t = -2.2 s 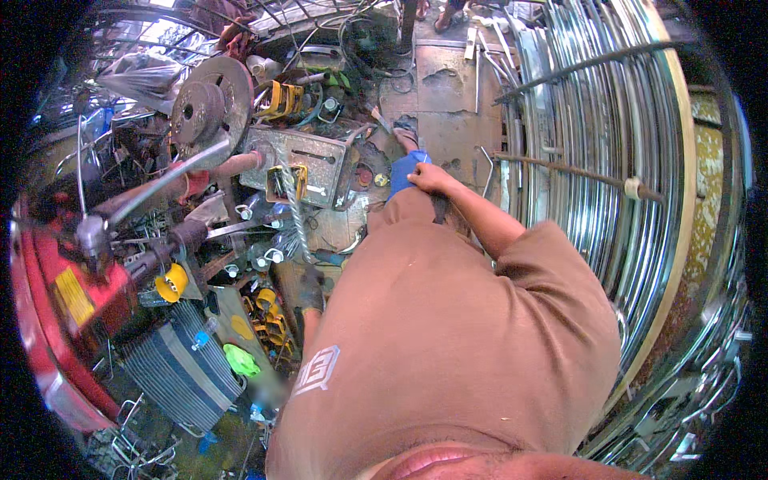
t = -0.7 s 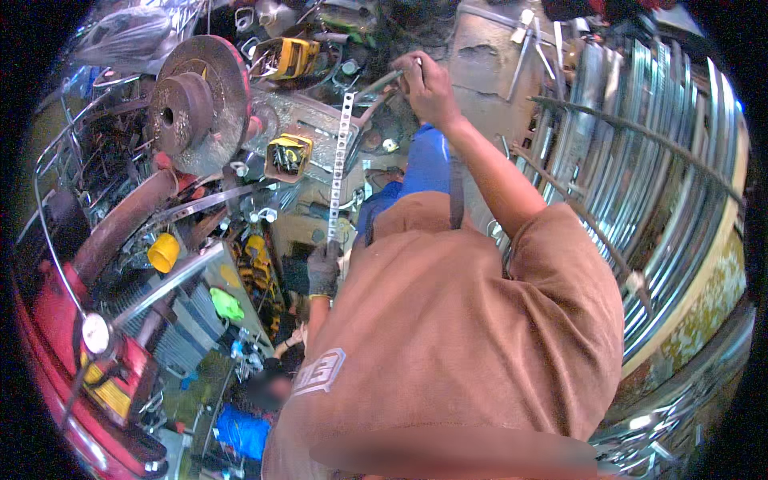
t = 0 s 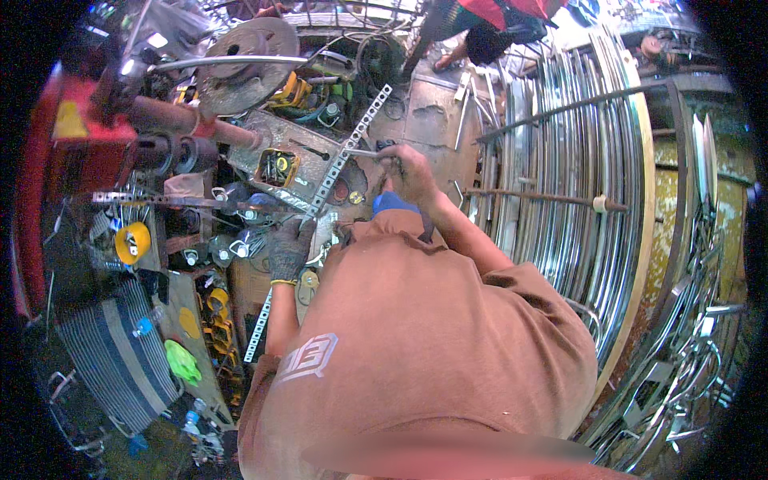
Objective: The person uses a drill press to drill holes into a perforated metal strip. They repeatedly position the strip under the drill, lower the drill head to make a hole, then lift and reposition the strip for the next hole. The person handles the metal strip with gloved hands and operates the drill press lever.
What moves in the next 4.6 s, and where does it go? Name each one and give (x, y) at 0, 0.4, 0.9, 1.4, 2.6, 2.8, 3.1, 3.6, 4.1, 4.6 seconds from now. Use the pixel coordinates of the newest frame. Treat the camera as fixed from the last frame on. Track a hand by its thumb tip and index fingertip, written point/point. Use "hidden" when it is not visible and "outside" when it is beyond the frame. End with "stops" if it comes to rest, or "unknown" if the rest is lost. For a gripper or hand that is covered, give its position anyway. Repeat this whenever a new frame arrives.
long perforated metal strip: (312, 211) (296, 222) (278, 231) (282, 234) (252, 239) (234, 231) (225, 220) (203, 219) (188, 219) (170, 204)
short steel rod: (376, 155) (341, 155) (325, 176) (362, 116) (292, 100) (283, 103) (269, 85) (255, 80) (289, 100) (300, 117)
left hand: (314, 222)/(302, 222) (296, 233)/(288, 241) (281, 243)/(275, 246) (282, 247)/(275, 247) (257, 244)/(251, 242) (240, 239)/(230, 238) (230, 229)/(220, 227) (206, 225)/(201, 219) (187, 226)/(176, 227) (167, 215)/(152, 211)
right hand: (382, 165)/(380, 157) (345, 164)/(340, 155) (339, 182)/(333, 175) (377, 117)/(377, 111) (295, 115)/(296, 101) (284, 107)/(284, 95) (265, 92)/(269, 81) (249, 87)/(253, 76) (282, 101)/(286, 96) (295, 108)/(288, 104)

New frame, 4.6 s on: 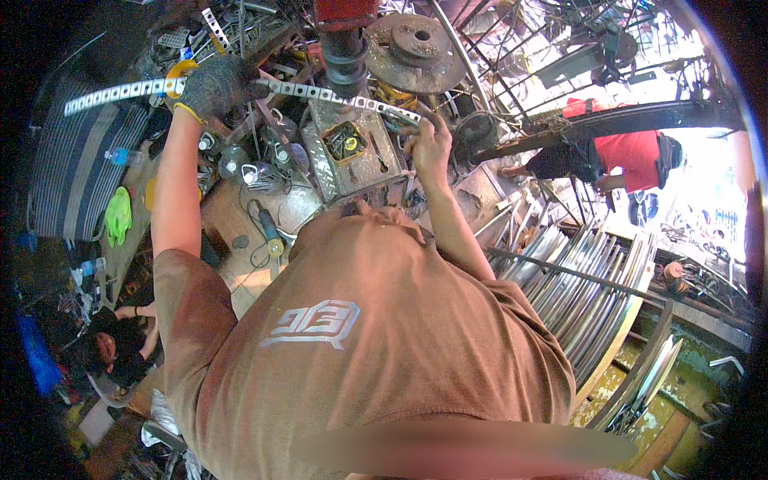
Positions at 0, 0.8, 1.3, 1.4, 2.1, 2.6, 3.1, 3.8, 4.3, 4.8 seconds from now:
long perforated metal strip: (266, 85) (282, 72) (271, 111) (270, 123) (301, 153) (316, 159) (322, 161) (327, 154) (307, 153) (285, 134)
short steel rod: (418, 128) (406, 142) (418, 107) (414, 97) (403, 70) hidden hidden hidden (375, 63) (394, 68)
left hand: (255, 90)/(246, 74) (270, 72)/(261, 54) (267, 116)/(252, 105) (271, 128)/(256, 118) (308, 162)/(290, 156) (323, 168)/(309, 175) (331, 174)/(325, 181) (334, 181)/(331, 179) (301, 163)/(302, 180) (277, 142)/(276, 140)
right hand: (423, 119)/(416, 111) (414, 131)/(405, 131) (421, 104)/(413, 102) (421, 97)/(414, 96) (398, 73)/(392, 69) (390, 55)/(383, 45) (373, 49)/(367, 45) (329, 24)/(335, 19) (337, 24)/(331, 21) (372, 25)/(379, 27)

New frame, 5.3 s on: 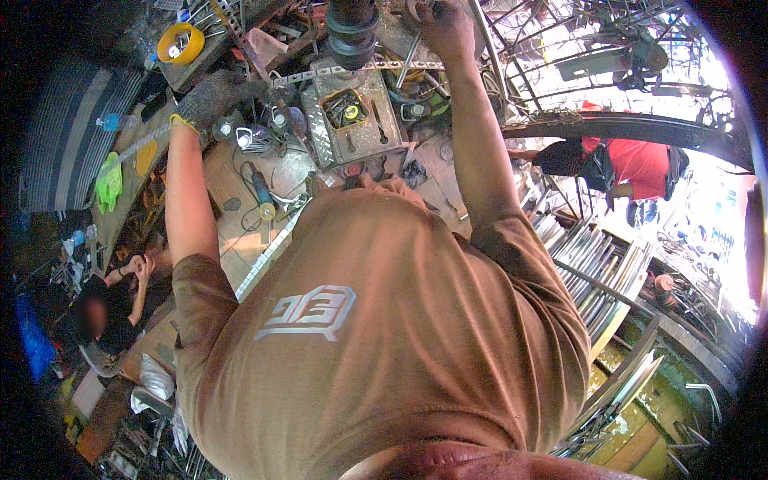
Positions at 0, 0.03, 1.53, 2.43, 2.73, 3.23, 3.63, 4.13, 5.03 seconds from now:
long perforated metal strip: (270, 82) (270, 80) (251, 67) (271, 112) (283, 116) (298, 118) (303, 118) (313, 120) (313, 118)
short steel rod: (413, 50) (413, 50) (412, 77) (410, 63) (418, 58) hidden hidden hidden (430, 33)
left hand: (255, 95)/(245, 88) (254, 95)/(245, 88) (240, 71)/(222, 64) (279, 118)/(261, 115) (291, 123)/(278, 126) (301, 130)/(298, 145) (309, 131)/(307, 148) (317, 133)/(321, 149) (311, 134)/(313, 146)
right hand: (416, 6)/(430, 6) (417, 9)/(432, 9) (435, 76)/(421, 74) (429, 52)/(417, 52) (423, 38)/(410, 36) (409, 17)/(400, 14) (399, 5)/outside (363, 2)/outside (417, 27)/(419, 15)

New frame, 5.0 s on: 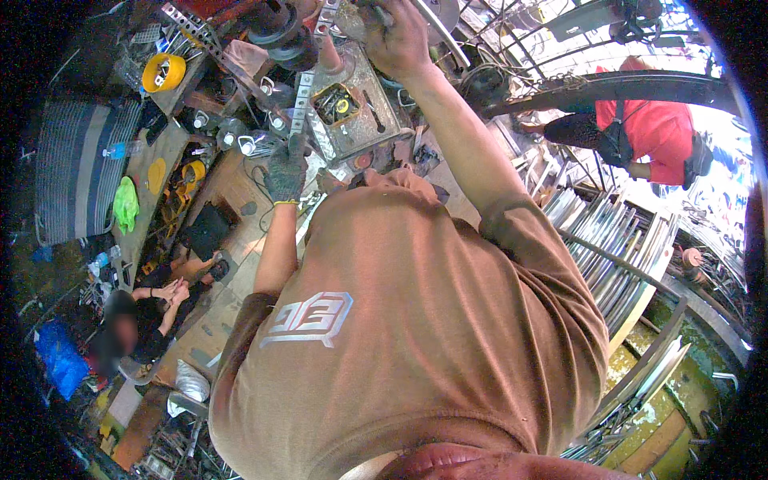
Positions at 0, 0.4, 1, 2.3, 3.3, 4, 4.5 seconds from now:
long perforated metal strip: (298, 120) (296, 119) (295, 116) (305, 121) (314, 132) (300, 132) (312, 152)
short steel rod: (380, 14) (432, 106) outside hidden hidden outside (413, 106)
left hand: (297, 136)/(303, 147) (294, 138)/(293, 144) (294, 137)/(287, 139) (311, 135)/(301, 140) (324, 145)/(314, 159) (303, 153)/(302, 158) (308, 166)/(303, 183)
right hand: (365, 11)/outside (434, 92)/(439, 88) outside outside outside outside (445, 106)/(437, 101)

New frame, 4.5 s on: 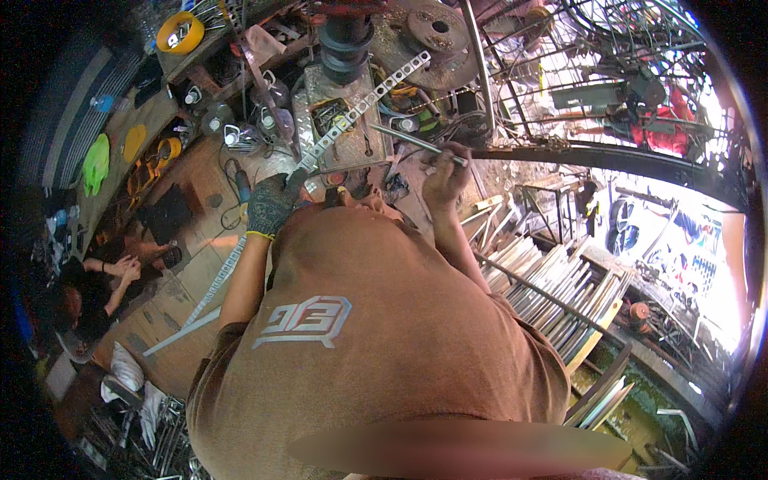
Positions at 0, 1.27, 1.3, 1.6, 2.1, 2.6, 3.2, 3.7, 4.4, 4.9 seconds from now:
long perforated metal strip: (307, 162) (301, 169) (302, 169) (304, 172) (302, 159) (284, 151) (281, 106) (278, 100) (277, 87) (273, 90)
short steel rod: (419, 143) (468, 110) (472, 110) (477, 107) (487, 88) (483, 73) (473, 34) (461, 75) (501, 65) (491, 59)
left hand: (302, 175)/(290, 190) (293, 184)/(277, 199) (292, 185)/(276, 199) (292, 187)/(274, 197) (289, 181)/(269, 188) (271, 166)/(256, 165) (271, 115)/(260, 101) (274, 105)/(268, 94) (268, 94)/(248, 93) (270, 102)/(247, 102)
right hand: (449, 150)/(441, 144) (488, 131)/(482, 123) (495, 129)/(489, 121) (500, 120)/(494, 114) (484, 91)/(488, 85) (488, 82)/(459, 59) (490, 42)/(459, 34) (484, 53)/(450, 62) (515, 42)/(498, 47) (511, 30)/(491, 29)

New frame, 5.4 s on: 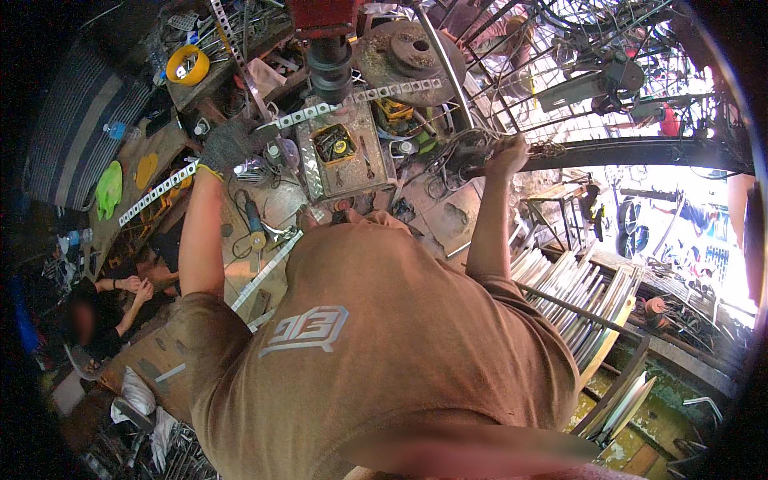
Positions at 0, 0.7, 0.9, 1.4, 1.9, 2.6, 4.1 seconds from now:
long perforated metal strip: (275, 125) (272, 112) (273, 112) (273, 131) (268, 127) (310, 191) (304, 322)
left hand: (273, 132)/(262, 119) (274, 122)/(255, 121) (277, 121)/(260, 119) (276, 137)/(264, 120) (271, 137)/(257, 130) (316, 211)/(308, 217) (310, 328)/(321, 332)
right hand: (520, 135)/(510, 145) (420, 225)/(416, 236) (408, 198)/(407, 209) (394, 185)/(391, 188) (413, 210)/(413, 217) (437, 241)/(437, 237) outside

